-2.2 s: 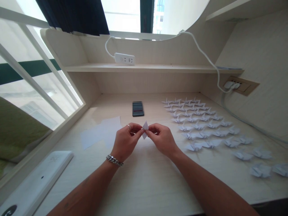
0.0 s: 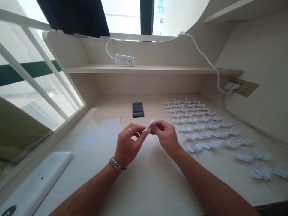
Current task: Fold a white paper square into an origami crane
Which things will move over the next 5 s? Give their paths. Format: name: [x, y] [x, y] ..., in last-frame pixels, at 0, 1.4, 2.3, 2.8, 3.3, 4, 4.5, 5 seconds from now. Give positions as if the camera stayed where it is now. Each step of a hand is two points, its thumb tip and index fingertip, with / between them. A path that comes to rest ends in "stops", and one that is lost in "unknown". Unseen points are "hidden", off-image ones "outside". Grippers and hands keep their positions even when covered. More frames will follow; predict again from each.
partly folded white paper crane: [150, 125] [147, 134] [146, 136] [147, 138] [147, 138] [148, 139] [149, 140] [148, 134]
left hand: [147, 133]/[147, 129] [150, 134]/[149, 133] [149, 133]/[146, 135] [149, 135]/[148, 136] [150, 136]/[148, 137] [152, 136]/[150, 139] [152, 139]/[150, 142] [151, 135]/[150, 139]
right hand: [149, 125]/[150, 126] [146, 130]/[146, 130] [146, 130]/[146, 131] [147, 128]/[148, 129] [148, 127]/[149, 129] [146, 134]/[149, 131] [148, 129]/[150, 126] [147, 130]/[149, 132]

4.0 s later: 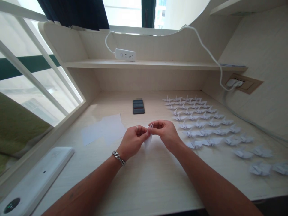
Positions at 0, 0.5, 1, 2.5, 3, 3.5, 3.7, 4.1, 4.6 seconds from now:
partly folded white paper crane: [148, 136] [150, 136] [148, 130] [143, 130] [143, 128] [143, 130] [144, 128] [146, 128] [148, 125]
left hand: [152, 132]/[150, 135] [153, 135]/[150, 138] [151, 132]/[150, 135] [146, 126]/[140, 121] [135, 117]/[135, 118] [139, 118]/[139, 122] [130, 114]/[130, 118] [148, 126]/[146, 127] [152, 127]/[148, 127]
right hand: [147, 130]/[149, 127] [149, 125]/[150, 122] [147, 126]/[150, 128] [141, 132]/[143, 139] [142, 131]/[143, 136] [141, 133]/[142, 138] [143, 129]/[143, 135] [145, 127]/[144, 132] [146, 120]/[147, 120]

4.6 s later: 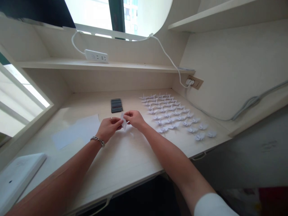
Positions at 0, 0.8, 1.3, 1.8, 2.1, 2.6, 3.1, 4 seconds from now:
partly folded white paper crane: [124, 121] [120, 121] [120, 123] stops
left hand: [127, 121]/[124, 122] [120, 122]/[116, 121] [121, 124]/[118, 122] stops
right hand: [123, 117]/[123, 117] [118, 122]/[123, 120] [119, 123]/[121, 121] [118, 125]/[120, 122] [118, 125]/[119, 122] [120, 125]/[119, 123] [118, 124]/[122, 122] [118, 124]/[121, 121]

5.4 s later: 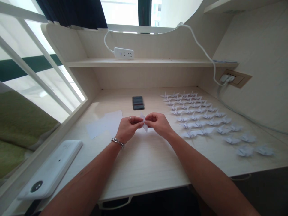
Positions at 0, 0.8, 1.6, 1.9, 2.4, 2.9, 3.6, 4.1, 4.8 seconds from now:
right hand: [142, 122]/[145, 120] [146, 121]/[151, 119] [143, 121]/[148, 119] [145, 120]/[149, 118] [144, 120]/[147, 116] [146, 120]/[147, 118] [145, 117]/[145, 121] stops

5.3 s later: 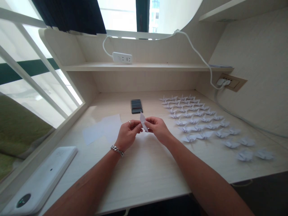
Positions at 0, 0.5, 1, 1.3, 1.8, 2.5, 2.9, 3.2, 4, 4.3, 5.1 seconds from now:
partly folded white paper crane: [144, 122] [141, 122] [142, 125] [142, 126] [143, 130] [142, 128] [142, 129] [142, 130] [141, 127] stops

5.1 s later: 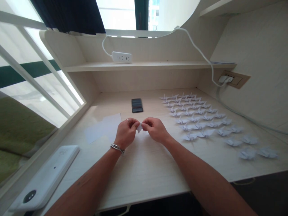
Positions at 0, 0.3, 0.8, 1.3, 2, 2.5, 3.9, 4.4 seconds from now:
partly folded white paper crane: [140, 127] [140, 125] [141, 122] [138, 119] [141, 119] stops
left hand: [139, 123]/[139, 125] [139, 121]/[139, 123] [141, 121]/[137, 122] [141, 120]/[139, 121] stops
right hand: [142, 124]/[142, 126] [142, 122]/[142, 125] [144, 121]/[143, 121] [141, 123]/[139, 120] stops

